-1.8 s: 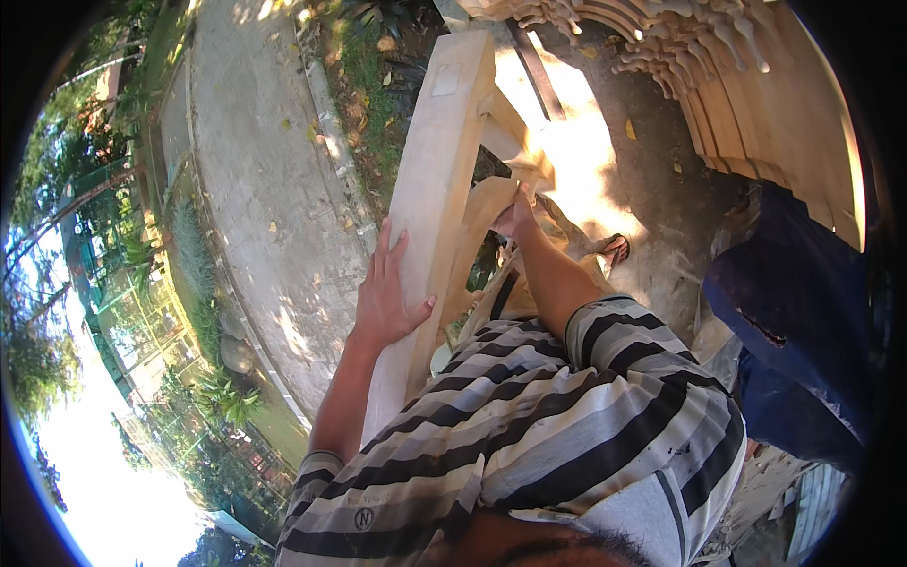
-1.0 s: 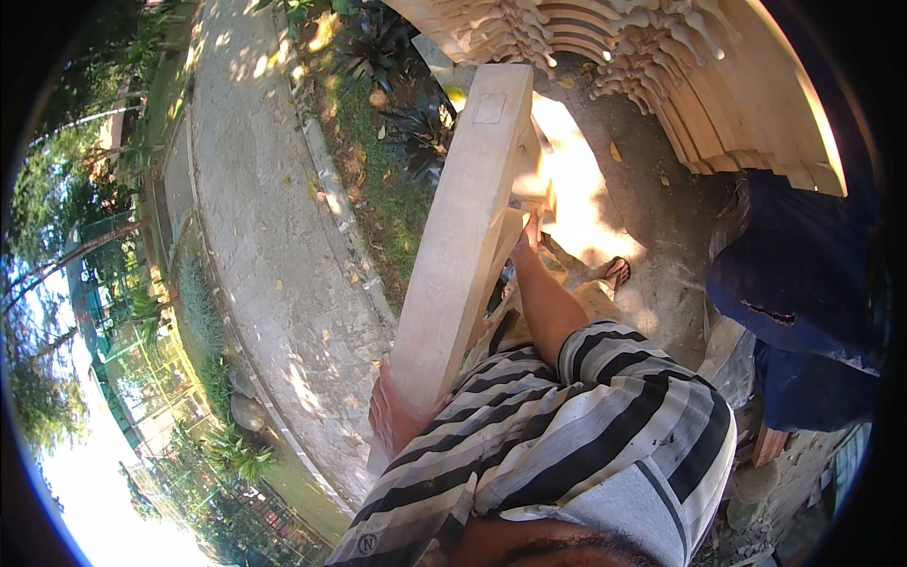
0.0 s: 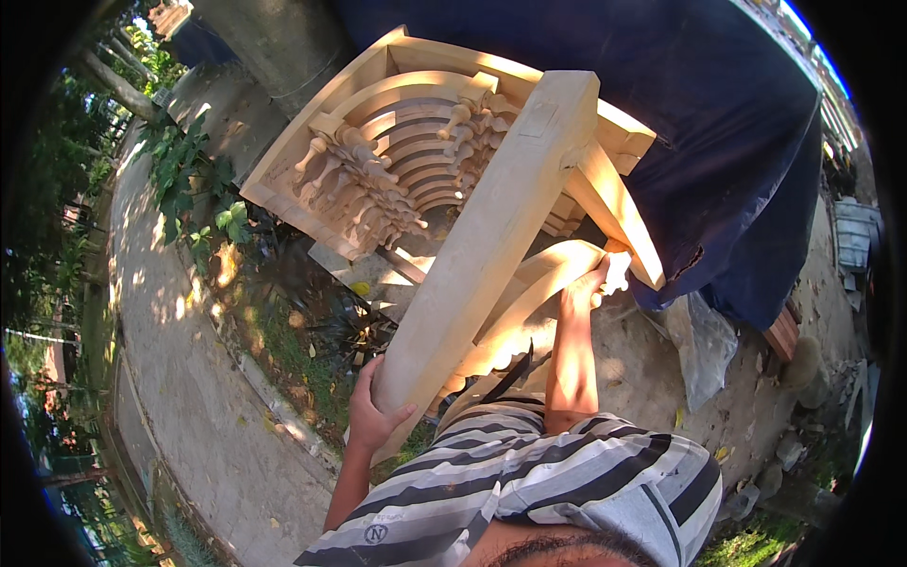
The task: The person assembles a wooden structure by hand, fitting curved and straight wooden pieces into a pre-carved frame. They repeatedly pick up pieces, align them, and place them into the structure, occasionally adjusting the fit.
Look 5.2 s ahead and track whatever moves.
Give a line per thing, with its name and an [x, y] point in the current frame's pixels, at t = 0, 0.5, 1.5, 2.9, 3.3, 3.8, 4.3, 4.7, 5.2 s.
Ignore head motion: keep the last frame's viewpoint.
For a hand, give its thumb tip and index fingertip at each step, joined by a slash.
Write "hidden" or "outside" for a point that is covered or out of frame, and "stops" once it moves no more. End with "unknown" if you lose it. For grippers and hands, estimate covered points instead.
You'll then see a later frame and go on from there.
carved wooden corner bracket with arch and spindles: [510, 276] [455, 176] [359, 62] [386, 65] [383, 61] [378, 65] [382, 64] [383, 63] [399, 62]
left hand: [417, 409]/[381, 358] [286, 337]/[310, 332] [259, 198]/[238, 184] [262, 167]/[250, 150] stops
right hand: [610, 258]/[591, 248] [597, 157]/[578, 121] [457, 40]/[452, 37] [465, 55]/[459, 81] [462, 50]/[455, 78] [458, 52]/[450, 74] [457, 49]/[452, 72] [454, 50]/[452, 65] [439, 63]/[433, 75]

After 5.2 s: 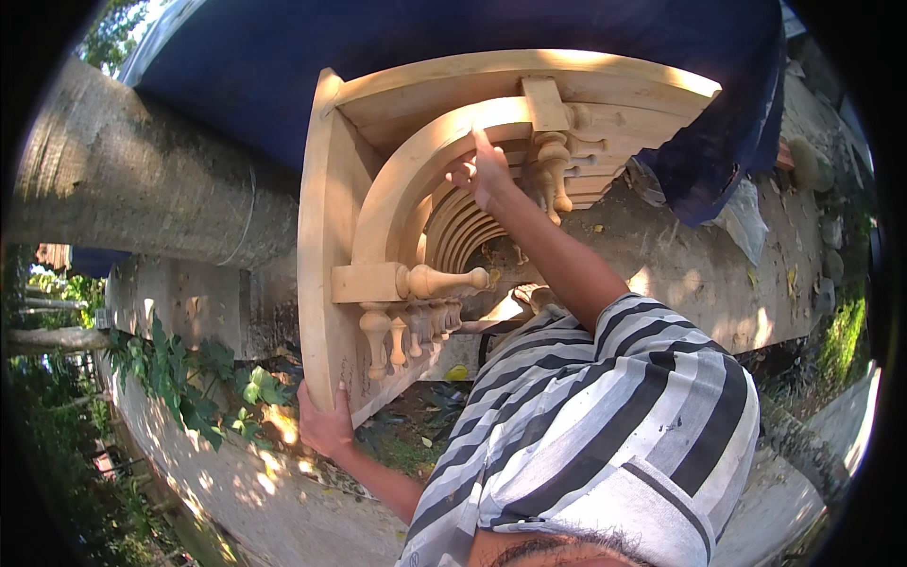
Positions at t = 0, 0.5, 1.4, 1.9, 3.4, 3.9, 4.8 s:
carved wooden corner bracket with arch and spindles: [422, 153] [416, 157] [420, 159] [409, 172] [397, 183] [395, 187] [403, 177]
left hand: [341, 389]/[304, 383] [325, 388]/[304, 385] [295, 312]/[305, 334] [290, 313]/[307, 331] [304, 326]/[297, 328] [358, 419]/[351, 432] [349, 400]/[342, 401]
right hand: [472, 128]/[463, 145] [653, 111]/[635, 113] [665, 52]/[667, 55] [664, 43]/[669, 53] [627, 33]/[629, 33] [587, 39]/[598, 40] [585, 38]/[596, 38]

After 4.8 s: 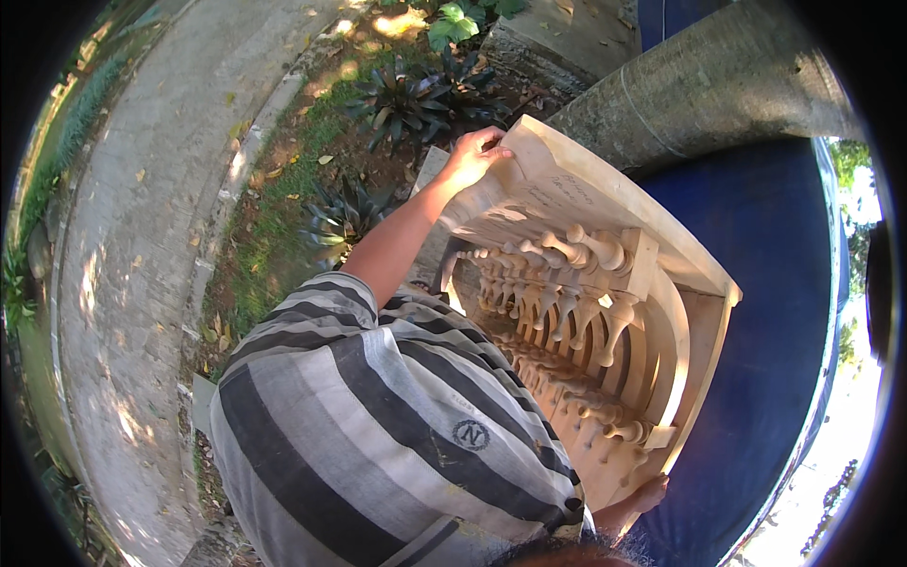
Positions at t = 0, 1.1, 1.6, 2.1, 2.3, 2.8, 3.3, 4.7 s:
carved wooden corner bracket with arch and spindles: [672, 323] [672, 338] [668, 343] [667, 345] [670, 346] [669, 342] [669, 340] [656, 337]
left hand: [511, 153]/[509, 143] [505, 154]/[507, 140] [501, 154]/[505, 138] [499, 153]/[502, 141] [503, 155]/[506, 140] [502, 154]/[505, 136] [501, 150]/[503, 138] [541, 169]/[562, 136]

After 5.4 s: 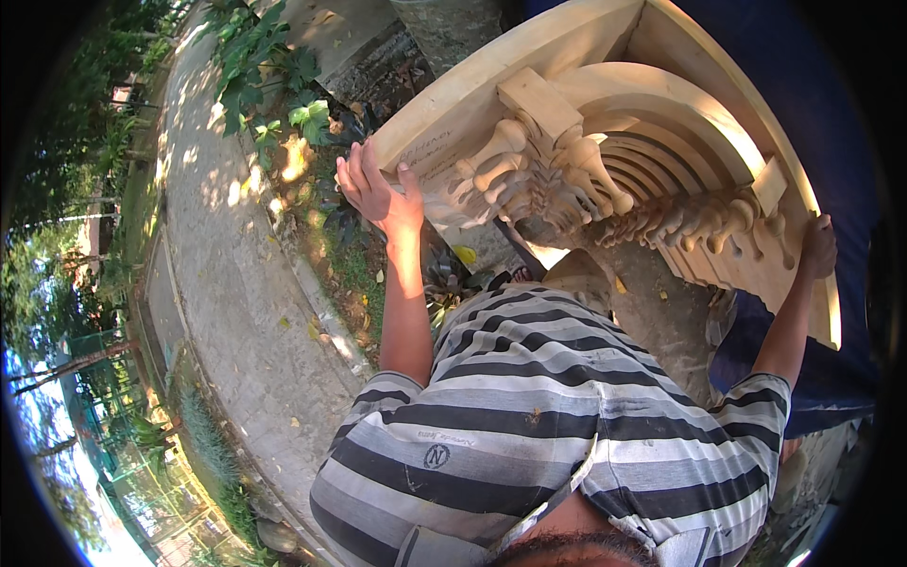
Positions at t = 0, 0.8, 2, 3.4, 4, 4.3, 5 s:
left hand: [401, 168]/[371, 143] [405, 167]/[371, 143] [446, 331]/[449, 329] [458, 324]/[463, 322] stops

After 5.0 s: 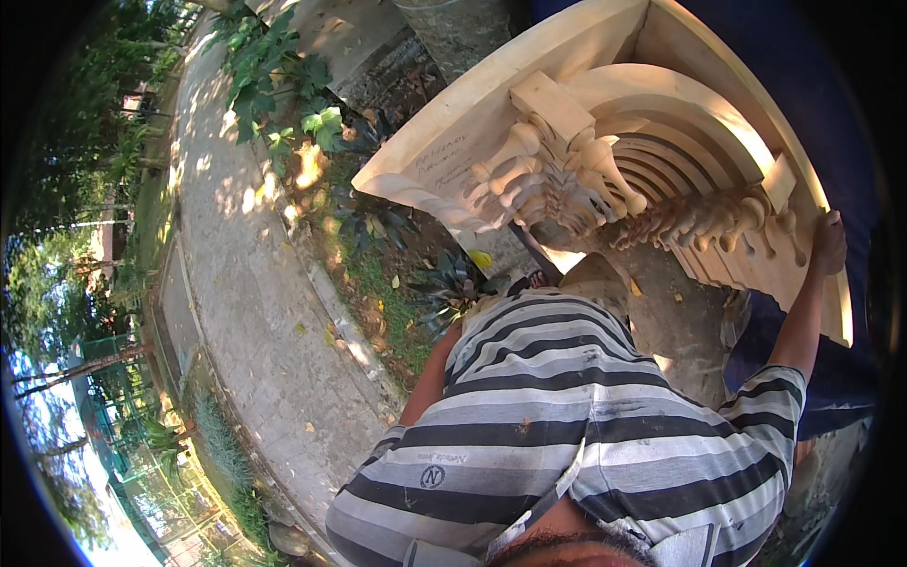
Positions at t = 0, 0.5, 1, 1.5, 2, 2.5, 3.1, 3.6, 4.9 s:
left hand: [478, 326]/[481, 323] [477, 325]/[480, 322] [476, 326]/[478, 321] [476, 327]/[478, 321] [477, 328]/[478, 321] [479, 328]/[479, 319] [481, 328]/[480, 318] [485, 340]/[484, 328] [559, 400]/[558, 402]
right hand: [835, 211]/[835, 216] [835, 212]/[835, 216] [836, 211]/[835, 219] [836, 210]/[835, 220] [835, 211]/[835, 217] [836, 210]/[835, 219] [835, 211]/[835, 216] [835, 210]/[835, 214] [819, 189]/[824, 196]

